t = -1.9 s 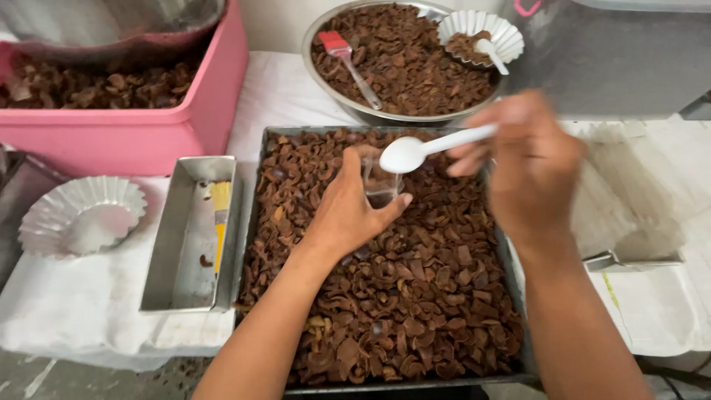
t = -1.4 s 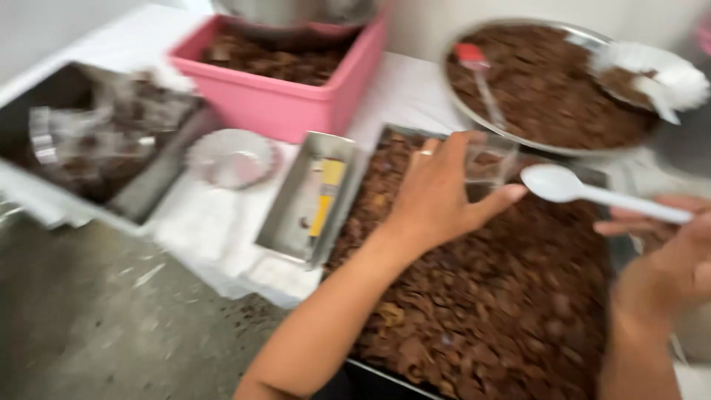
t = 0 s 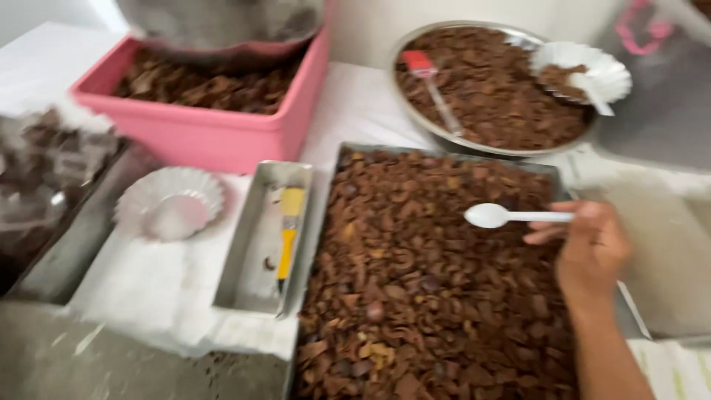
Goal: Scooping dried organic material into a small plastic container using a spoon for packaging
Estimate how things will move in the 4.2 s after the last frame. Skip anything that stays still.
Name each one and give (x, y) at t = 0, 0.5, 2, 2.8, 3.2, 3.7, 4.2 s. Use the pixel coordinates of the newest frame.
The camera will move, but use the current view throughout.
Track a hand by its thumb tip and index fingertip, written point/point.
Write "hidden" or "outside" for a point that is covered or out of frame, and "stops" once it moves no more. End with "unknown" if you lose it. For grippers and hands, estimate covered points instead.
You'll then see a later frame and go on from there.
white plastic spoon: (519, 216) (488, 230) hidden (513, 239) (526, 248) (543, 242) (550, 244)
small clear plastic bag: hidden hidden hidden (494, 179) (487, 209) (497, 237) (501, 249)
right hand: (588, 207)/(559, 211) (531, 218)/(505, 221) (487, 220)/(478, 240) (525, 225)/(510, 224) (499, 238)/(494, 245) (514, 243)/(509, 243) (522, 235)/(518, 240)

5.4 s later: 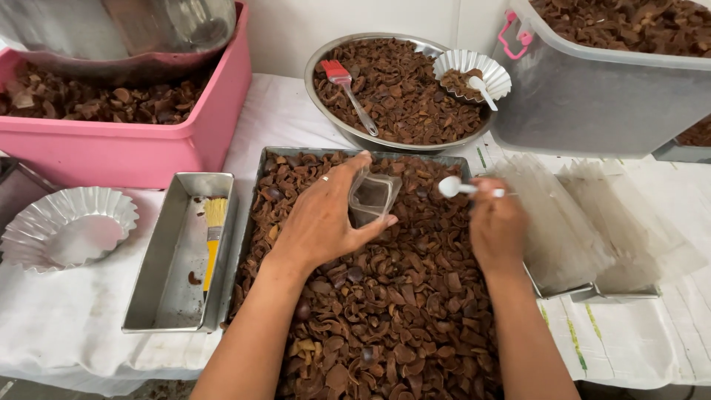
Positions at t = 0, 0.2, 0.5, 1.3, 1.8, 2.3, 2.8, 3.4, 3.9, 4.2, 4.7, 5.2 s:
white plastic spoon: (469, 189) (453, 193) (454, 197) (421, 215) (421, 207) (458, 167) (471, 166) (422, 219) (415, 221) (411, 220) (436, 204) (464, 166)
small clear plastic bag: (373, 197) (370, 192) (362, 190) (360, 191) (351, 187) (372, 201) (373, 198) (364, 195) (362, 193) (362, 192) (355, 190) (383, 201)
left hand: (387, 229)/(365, 160) (386, 225)/(362, 158) (384, 219)/(355, 157) (386, 221)/(356, 158) (381, 223)/(354, 159) (398, 240)/(370, 172) (399, 236)/(370, 162) (386, 224)/(364, 163) (387, 222)/(363, 161) (386, 225)/(361, 162) (386, 225)/(359, 162) (411, 242)/(384, 166)
right hand: (486, 185)/(469, 187) (480, 188)/(456, 190) (486, 185)/(459, 193) (444, 197)/(418, 208) (462, 190)/(432, 197) (521, 132)/(476, 156) (531, 141)/(481, 159) (441, 187)/(422, 210) (431, 194)/(411, 215) (439, 191)/(415, 209) (479, 175)/(446, 192) (526, 121)/(481, 150)

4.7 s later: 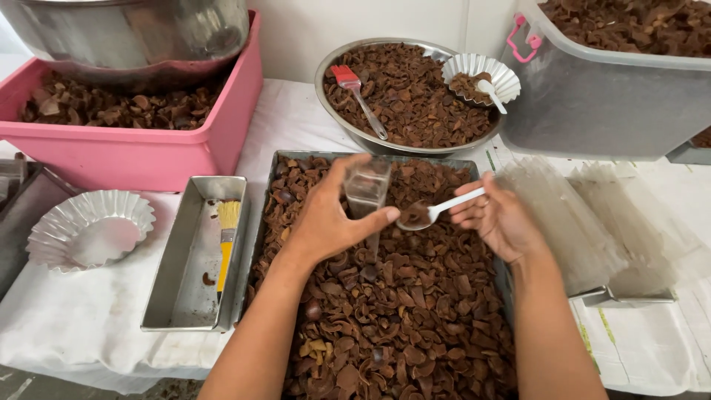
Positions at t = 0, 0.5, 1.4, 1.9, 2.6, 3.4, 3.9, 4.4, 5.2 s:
white plastic spoon: (446, 204) (474, 166) (465, 216) (427, 231) (414, 225) (486, 167) (480, 180) (456, 208) (414, 219)
small clear plastic bag: (367, 190) (394, 201) (376, 186) (370, 186) (351, 179) (393, 199) (401, 206) (373, 189) (365, 184)
left hand: (397, 224)/(370, 163) (422, 242)/(394, 167) (406, 211)/(370, 156) (400, 203)/(363, 151) (382, 190)/(342, 138) (423, 234)/(393, 163) (431, 238)/(403, 164) (404, 205)/(367, 155) (397, 199)/(360, 152)
right hand: (489, 176)/(456, 193) (536, 122)/(491, 151) (486, 182)/(467, 209) (438, 206)/(420, 228) (449, 201)/(424, 213) (563, 136)/(512, 155) (537, 163)/(495, 175) (478, 186)/(461, 203) (444, 196)/(420, 209)

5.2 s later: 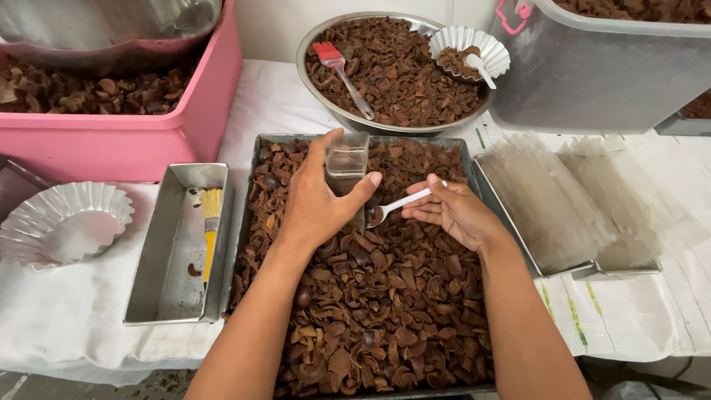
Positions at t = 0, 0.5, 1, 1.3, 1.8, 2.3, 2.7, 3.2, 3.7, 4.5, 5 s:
white plastic spoon: (401, 201) (406, 197) (472, 155) (462, 137) (460, 172) (442, 193) (411, 209) (400, 209) (436, 190) (465, 137) (415, 177)
small clear plastic bag: (347, 166) (342, 167) (376, 185) (385, 186) (364, 173) (365, 181) (358, 175) (346, 165) (348, 171) (388, 194) (384, 203)
left hand: (380, 180)/(341, 133) (377, 185)/(339, 130) (407, 213)/(375, 149) (413, 223)/(382, 145) (396, 200)/(364, 144) (385, 203)/(363, 148) (383, 196)/(349, 129) (374, 188)/(338, 135) (379, 197)/(348, 137) (414, 228)/(384, 151) (398, 230)/(391, 172)
right hand: (430, 176)/(407, 190) (449, 169)/(421, 182) (544, 116)/(498, 140) (526, 92)/(475, 125) (510, 146)/(476, 162) (467, 163)/(446, 184) (426, 183)/(405, 205) (430, 179)/(406, 196) (482, 159)/(448, 174) (520, 91)/(473, 127) (436, 160)/(421, 175)

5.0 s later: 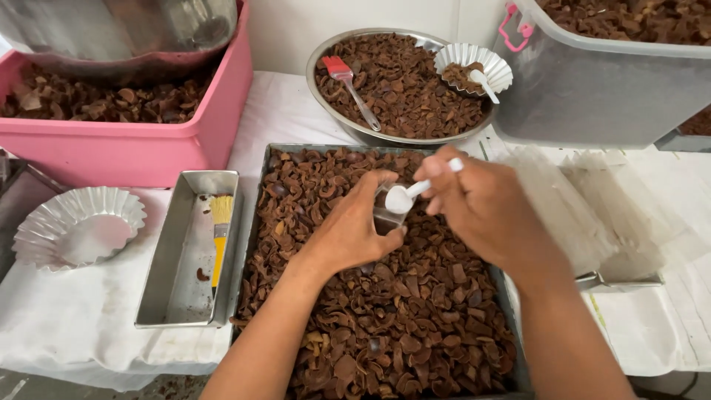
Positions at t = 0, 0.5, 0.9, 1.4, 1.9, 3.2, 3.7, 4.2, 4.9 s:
white plastic spoon: (420, 187) (457, 207) (408, 224) (408, 219) (403, 214) (467, 158) (441, 181) (478, 194) (411, 210)
small clear plastic bag: (389, 211) (369, 187) (363, 183) (352, 178) (339, 171) (397, 202) (391, 206) (376, 192) (357, 180)
left hand: (402, 238)/(395, 182) (390, 214)/(368, 157) (383, 205)/(363, 151) (373, 201)/(347, 148) (366, 188)/(332, 136) (422, 234)/(395, 166) (412, 234)/(394, 177) (394, 220)/(378, 172) (377, 201)/(355, 156)
right hand: (440, 170)/(425, 185) (481, 175)/(463, 195) (422, 195)/(405, 219) (427, 190)/(407, 213) (439, 183)/(414, 201) (506, 116)/(472, 153) (477, 155)/(447, 176) (514, 161)/(484, 184) (440, 182)/(414, 201)

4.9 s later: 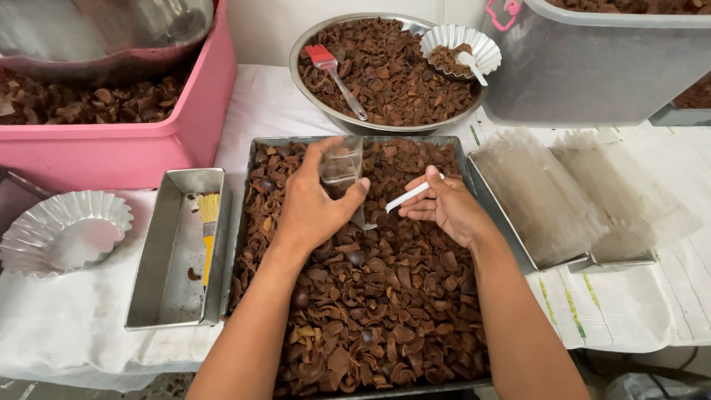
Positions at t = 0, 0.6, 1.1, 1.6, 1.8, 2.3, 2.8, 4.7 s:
white plastic spoon: (402, 198) (435, 177) (446, 135) (442, 145) (438, 150) (435, 155) (457, 176) hidden
small clear plastic bag: (342, 170) (360, 181) (372, 187) (370, 187) (370, 188) (370, 186) (339, 152) outside
left hand: (363, 191)/(339, 145) (384, 211)/(359, 154) (396, 214)/(368, 151) (395, 213)/(371, 152) (394, 213)/(371, 152) (393, 213)/(371, 154) (363, 170)/(327, 121) outside
right hand: (430, 168)/(405, 189) (490, 146)/(452, 164) (514, 89)/(457, 123) (479, 132)/(443, 142) (480, 139)/(445, 147) (463, 144)/(435, 153) (509, 164)/(474, 169) unknown

